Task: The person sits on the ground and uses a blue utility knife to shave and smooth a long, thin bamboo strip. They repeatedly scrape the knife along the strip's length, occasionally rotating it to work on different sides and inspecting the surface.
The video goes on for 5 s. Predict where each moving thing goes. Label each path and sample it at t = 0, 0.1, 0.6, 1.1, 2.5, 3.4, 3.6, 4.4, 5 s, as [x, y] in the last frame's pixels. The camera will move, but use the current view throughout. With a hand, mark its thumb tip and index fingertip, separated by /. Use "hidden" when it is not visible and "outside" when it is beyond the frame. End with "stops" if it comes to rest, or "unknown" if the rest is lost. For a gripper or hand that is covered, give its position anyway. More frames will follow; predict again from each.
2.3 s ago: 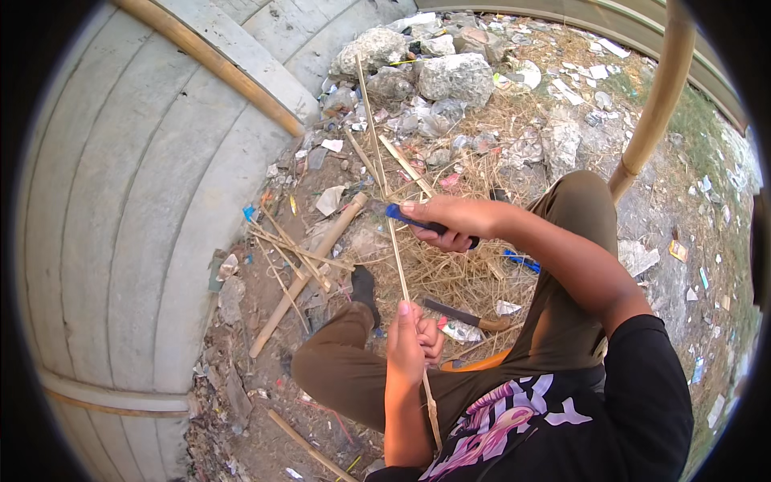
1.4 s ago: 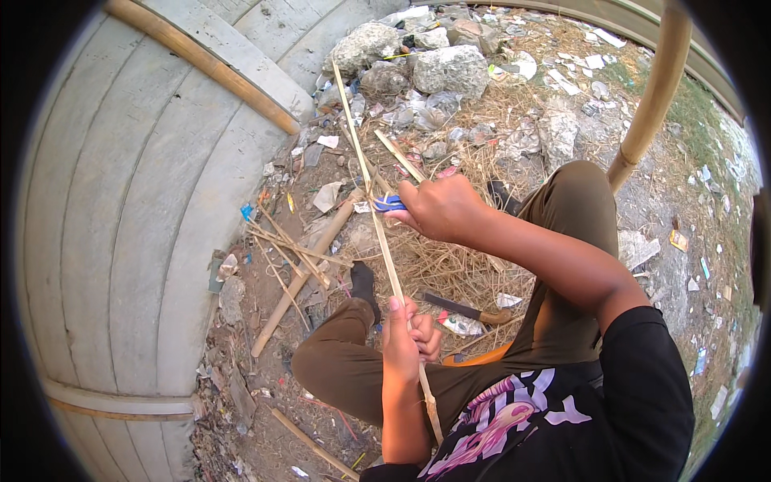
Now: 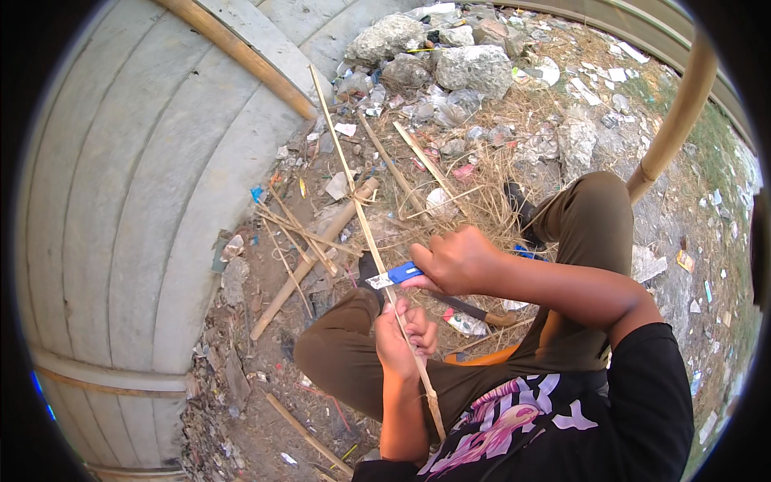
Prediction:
long thin bamboo strip: [372, 247] [374, 245] [396, 237] [385, 245] [380, 252] [404, 242] [394, 246] [403, 246] [409, 245]
blue utility knife: [407, 272] [407, 267] [444, 218] [415, 272] [411, 280] [425, 220] [425, 253] [406, 279] [417, 205]
left hand: [388, 302]/[402, 310] [393, 301]/[407, 309] [406, 303]/[419, 314] [400, 305]/[411, 313] [392, 301]/[404, 302] [412, 300]/[422, 312] [401, 298]/[414, 308] unknown
right hand: [410, 286]/[437, 261] [408, 263]/[439, 246] [437, 225]/[463, 225] [418, 291]/[443, 268] [415, 295]/[439, 271] [420, 206]/[447, 241] [423, 263]/[445, 254] [408, 293]/[434, 268] [414, 200]/[440, 223]

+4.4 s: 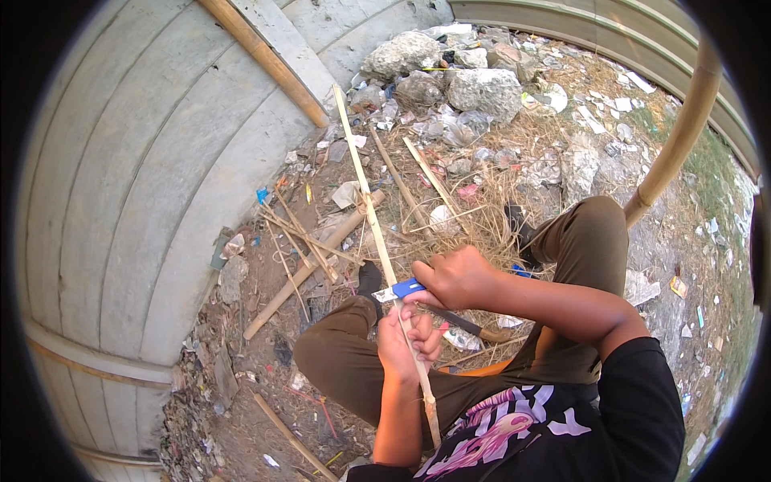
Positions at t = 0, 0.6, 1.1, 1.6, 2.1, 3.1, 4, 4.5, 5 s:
long thin bamboo strip: [409, 255] [415, 255] [385, 264] [398, 264] [392, 264] [417, 256] [403, 247] [432, 244] [398, 269]
blue utility knife: [410, 287] [425, 218] [418, 279] [425, 243] [415, 284] [415, 243] [430, 246] [447, 203] [418, 253]
right hand: [411, 301]/[437, 278] [423, 213]/[445, 237] [420, 290]/[441, 278] [423, 255]/[445, 247] [418, 297]/[443, 279] [426, 242]/[456, 269] [420, 267]/[429, 277] [416, 223]/[437, 235] [417, 265]/[438, 250]

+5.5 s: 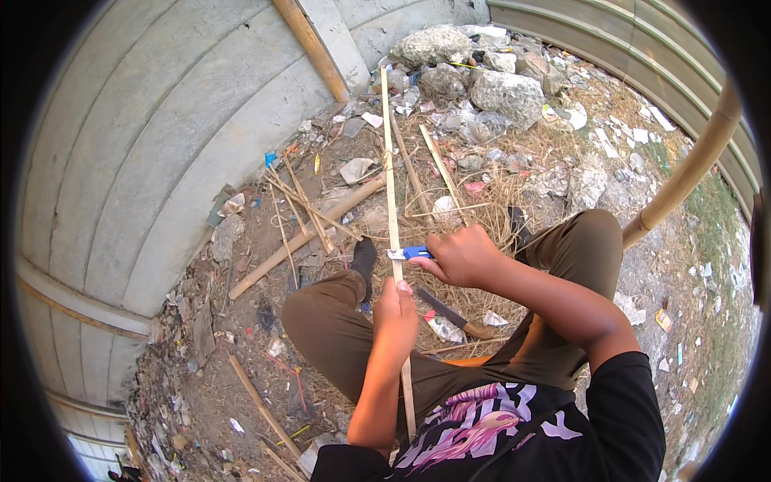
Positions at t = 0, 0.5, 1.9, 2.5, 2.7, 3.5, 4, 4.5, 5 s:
long thin bamboo strip: [395, 247] [390, 242] [404, 246] [433, 246] [415, 245] [411, 246] [435, 248] [417, 251] [413, 258]
blue utility knife: [418, 252] [415, 250] [418, 260] [464, 224] [431, 256] [424, 252] [475, 213] [432, 253] [430, 246]
left hand: [403, 282]/[408, 295] [405, 288]/[401, 294] [413, 298]/[414, 294] [431, 304]/[440, 294] [418, 300]/[426, 292] [414, 302]/[419, 305] [432, 308]/[442, 308] [416, 305]/[425, 304] [414, 311]/[420, 313]
right hand: [416, 264]/[445, 254] [413, 264]/[443, 250] [417, 266]/[449, 257] [456, 197]/[474, 226] [427, 265]/[456, 261] [421, 264]/[453, 256] [461, 188]/[481, 218] [429, 264]/[459, 262] [425, 258]/[457, 254]

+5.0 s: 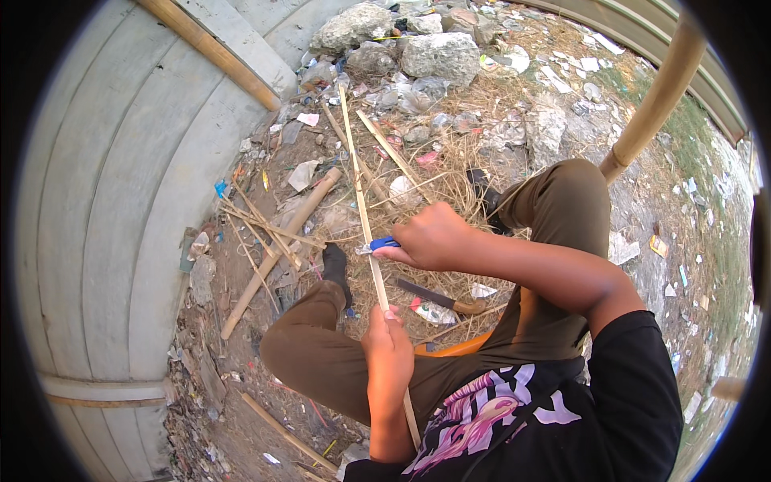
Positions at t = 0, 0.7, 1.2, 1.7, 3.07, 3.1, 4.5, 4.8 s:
long thin bamboo strip: [372, 260] [380, 239] [374, 255] [390, 253] [394, 247] [395, 250] [373, 259] [272, 283]
blue utility knife: [385, 245] [389, 243] [384, 250] [408, 194] [405, 178] [404, 177] [472, 260] [472, 260]
machete with wooden handle: [440, 299] [440, 299] [440, 299] [440, 299] [440, 299] [440, 299] [429, 297] [415, 284]
left hand: [389, 316]/[397, 315] [396, 311]/[407, 308] [387, 309]/[400, 314] [398, 313]/[411, 319] [401, 307]/[415, 315] [401, 307]/[415, 315] [388, 296]/[369, 257] [227, 251]/[289, 263]
right hand: [383, 259]/[418, 243] [375, 233]/[424, 255] [386, 260]/[419, 246] [387, 182]/[415, 209] [394, 178]/[426, 199] [394, 174]/[424, 205] [453, 307]/[458, 299] [432, 288]/[440, 281]

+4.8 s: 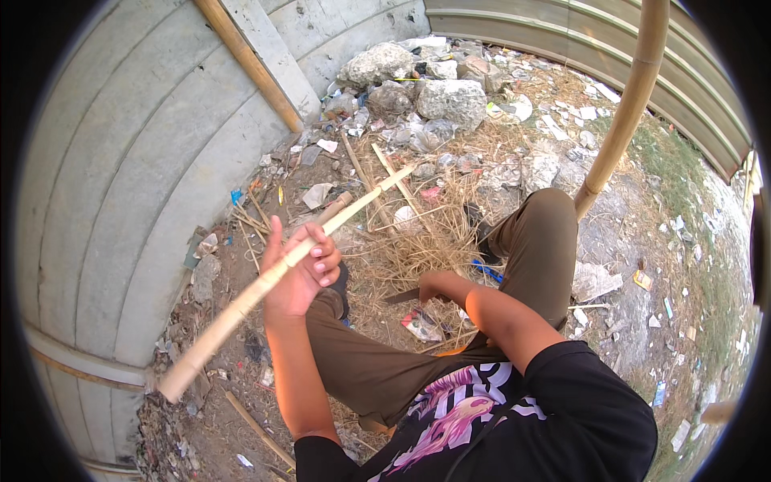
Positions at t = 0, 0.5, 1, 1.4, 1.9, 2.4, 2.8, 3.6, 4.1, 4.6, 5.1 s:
long thin bamboo strip: [301, 251] [260, 180] [368, 176] [350, 178] [307, 186] [292, 208] [300, 210] [298, 217] [301, 207] [293, 202] [293, 204]
machete with wooden handle: [412, 294] [435, 256] [419, 217] [412, 222] [406, 224] [400, 223] [383, 277] [380, 277] [386, 229] [427, 181] [384, 280]
left hand: [270, 219]/[319, 236] [256, 156]/[275, 175] [400, 216]/[373, 187] [357, 188]/[361, 178] [317, 196]/[314, 189] [286, 195]/[297, 195] [294, 195]/[310, 207] [288, 203]/[308, 216] [301, 199]/[318, 214] [296, 200]/[315, 213] [297, 194]/[309, 203]
right hand: [426, 303]/[434, 299] [459, 272]/[474, 268] [426, 243]/[437, 252] [424, 247]/[435, 256] [420, 252]/[430, 262] [417, 253]/[433, 261] [395, 294]/[407, 292] [392, 303]/[406, 309] [395, 274]/[405, 277] [418, 240]/[422, 247] [401, 307]/[411, 310]

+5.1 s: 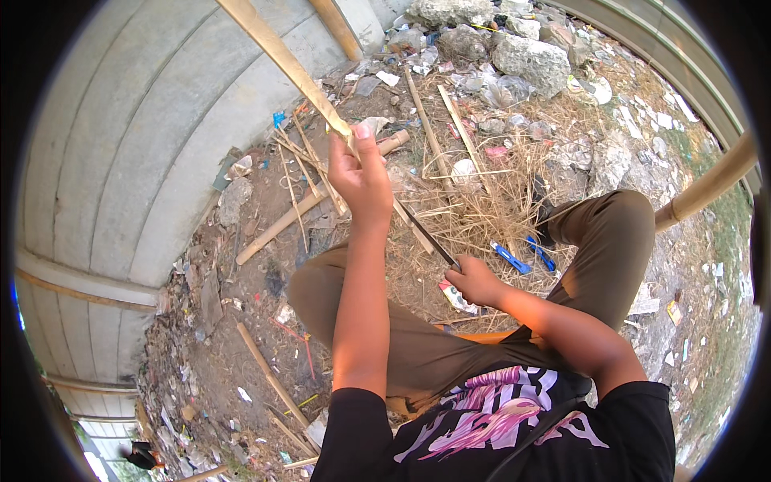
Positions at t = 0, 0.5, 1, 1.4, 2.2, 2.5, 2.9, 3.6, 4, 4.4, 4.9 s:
long thin bamboo strip: [349, 139] [315, 162] [313, 159] [318, 153] [312, 156] [315, 151] [315, 151] [318, 154] [326, 153] [314, 158] [292, 169]
machete with wooden handle: [434, 241] [451, 166] [428, 240] [533, 157] [413, 180] [437, 252] [422, 186] [436, 254] [458, 269] [450, 259] [460, 275]
left hand: [357, 127]/[369, 140] [288, 141]/[317, 157] [297, 134]/[326, 165] [300, 131]/[329, 158] [290, 136]/[326, 154] [290, 132]/[326, 149] [290, 131]/[327, 147] [286, 135]/[323, 149] [290, 129]/[331, 147] [277, 139]/[315, 150] [244, 149]/[286, 158]
right hand: [447, 275]/[456, 280] [463, 231]/[473, 238] [441, 265]/[450, 276] [467, 238]/[470, 244] [435, 256]/[445, 254] [442, 269]/[453, 269] [438, 256]/[444, 256] [443, 274]/[456, 276] [460, 279]/[472, 283] [462, 277]/[468, 284] [467, 288]/[471, 291]

